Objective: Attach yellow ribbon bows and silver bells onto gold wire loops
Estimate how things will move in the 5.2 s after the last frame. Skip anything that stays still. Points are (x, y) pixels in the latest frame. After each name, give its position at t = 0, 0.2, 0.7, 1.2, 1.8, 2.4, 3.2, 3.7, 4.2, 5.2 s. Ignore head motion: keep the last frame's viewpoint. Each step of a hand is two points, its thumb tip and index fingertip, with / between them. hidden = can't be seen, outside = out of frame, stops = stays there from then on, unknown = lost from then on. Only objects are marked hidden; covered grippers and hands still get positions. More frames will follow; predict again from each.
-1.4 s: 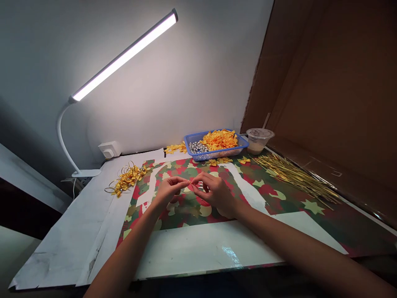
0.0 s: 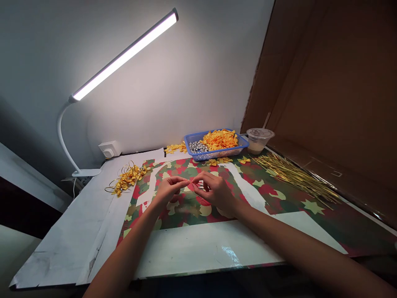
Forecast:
gold wire loop: (190, 183) (190, 183) (191, 183) (193, 181) (193, 180) (184, 190) (191, 184) hidden hidden hidden
left hand: (190, 182)/(188, 185) (190, 181)/(189, 185) (190, 181)/(189, 184) (190, 181)/(188, 184) (190, 180)/(189, 182) (181, 183)/(182, 178) (191, 186)/(189, 194) (188, 188)/(189, 193) (188, 190)/(188, 197) (179, 181)/(181, 188)
right hand: (194, 184)/(194, 186) (194, 183)/(194, 186) (194, 184)/(194, 186) (198, 182)/(195, 184) (198, 182)/(194, 183) (187, 193)/(186, 191) (194, 184)/(192, 187) (194, 185)/(195, 190) (195, 187)/(199, 192) (184, 173)/(182, 173)

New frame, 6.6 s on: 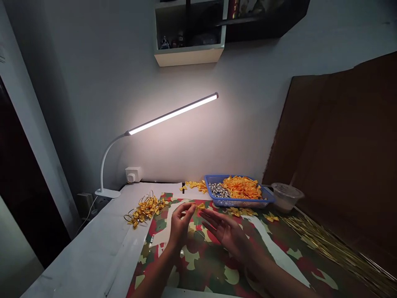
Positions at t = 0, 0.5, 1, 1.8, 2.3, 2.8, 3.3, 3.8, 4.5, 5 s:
yellow ribbon bow: (200, 207) (200, 207) (203, 206) (195, 206) (189, 203) (194, 225) stops
left hand: (193, 206)/(195, 206) (193, 207)/(193, 208) (200, 210)/(201, 209) (195, 206)/(194, 208) (188, 204)/(188, 208) (195, 222)/(192, 223) (196, 223)/(194, 224) (194, 224)/(193, 226) stops
right hand: (216, 212)/(208, 210) (214, 209)/(205, 205) (209, 228)/(199, 215) (222, 249)/(219, 249) (211, 255)/(209, 256) (204, 205)/(202, 202) (215, 194)/(216, 194) (200, 218)/(203, 222) (202, 220)/(202, 223) (201, 221)/(201, 223)

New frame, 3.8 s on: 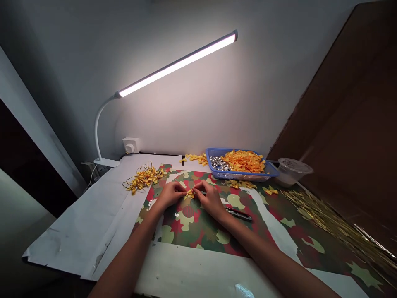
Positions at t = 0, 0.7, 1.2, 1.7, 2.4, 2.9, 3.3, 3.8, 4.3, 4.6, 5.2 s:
yellow ribbon bow: (190, 194) (190, 195) (190, 195) (189, 195) (189, 193) (193, 184) (194, 179) (196, 183) (179, 164) (168, 159) (183, 171)
left hand: (187, 193)/(187, 194) (186, 193)/(187, 195) (187, 193)/(187, 195) (187, 193)/(188, 195) (188, 192)/(188, 194) (192, 185)/(190, 187) (192, 182)/(190, 185) (195, 185)/(192, 188) (179, 169)/(178, 172) (169, 164)/(169, 165) (182, 175)/(180, 174)
right hand: (194, 188)/(196, 191) (195, 190)/(195, 192) (195, 191)/(195, 192) (194, 191)/(193, 193) (193, 191)/(191, 194) (194, 187)/(190, 188) (199, 184)/(196, 182) (195, 185)/(192, 187) (200, 184)/(198, 188) (204, 183)/(202, 186) (207, 177)/(205, 180)

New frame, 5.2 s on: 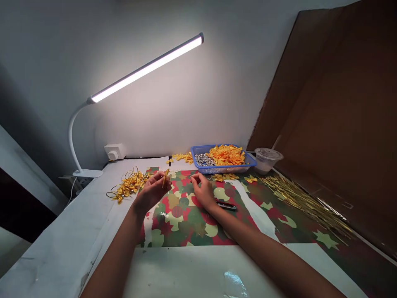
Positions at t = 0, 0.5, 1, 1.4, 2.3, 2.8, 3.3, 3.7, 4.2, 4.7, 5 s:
yellow ribbon bow: (166, 175) (194, 198) stops
gold wire loop: (179, 176) (196, 183) (200, 173) (187, 181) hidden hidden hidden hidden hidden (185, 181) hidden
blue plastic basket of bows and bells: (223, 159) (223, 159) (223, 159) (223, 159) (223, 159) (225, 161) (227, 163) stops
left hand: (165, 179)/(164, 179) (188, 200)/(188, 198) (185, 203)/(187, 202) (187, 185)/(189, 184) (176, 178)/(173, 181) (177, 178)/(173, 181) (177, 179)/(174, 182) (178, 179)/(174, 182) (178, 182)/(173, 186) (187, 189)/(183, 193) (186, 191)/(183, 194)
right hand: (193, 177)/(191, 181) (201, 165)/(199, 168) (205, 153)/(206, 157) (187, 177)/(189, 180) (198, 168)/(198, 167) (207, 171)/(210, 173) (202, 169)/(206, 180) (204, 172)/(209, 181) (202, 165)/(202, 166) (189, 169)/(186, 169) (185, 174)/(181, 172)

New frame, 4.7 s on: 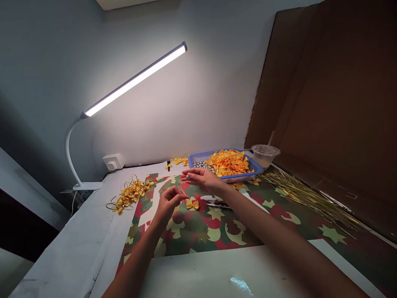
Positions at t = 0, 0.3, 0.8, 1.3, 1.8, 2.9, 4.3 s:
gold wire loop: (183, 187) hidden hidden hidden (180, 188) (180, 186) (195, 178)
small silver bell: (185, 176) (179, 181) (177, 183) (177, 184) (178, 185) (178, 182) hidden
right hand: (186, 174)/(183, 174) (182, 181)/(179, 178) (180, 183)/(177, 180) (179, 185)/(176, 182) (180, 184)/(177, 181) (180, 183)/(180, 175) (196, 158)/(200, 153)

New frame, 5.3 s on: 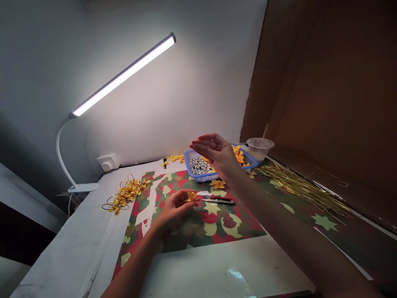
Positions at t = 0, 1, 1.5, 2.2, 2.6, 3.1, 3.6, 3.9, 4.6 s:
yellow ribbon bow: (193, 198) (194, 195) (188, 193) (195, 194) (195, 193) (177, 186) (176, 187) (177, 186) (181, 187)
gold wire loop: (193, 171) (198, 168) (197, 164) (201, 164) (200, 171) (186, 175) (187, 180) stops
left hand: (196, 203)/(196, 194) (197, 202)/(195, 196) (190, 201)/(191, 192) (196, 201)/(198, 195) (200, 200)/(196, 197) (187, 189)/(180, 193) (186, 188)/(181, 189) (186, 189)/(181, 190) (180, 190)/(179, 193)
right hand: (196, 146)/(201, 140) (203, 142)/(209, 137) (205, 140)/(211, 136) (208, 138)/(215, 134) (206, 138)/(213, 134) (188, 163)/(191, 158) (187, 175)/(187, 172) (187, 180)/(185, 177) (190, 182)/(189, 175)

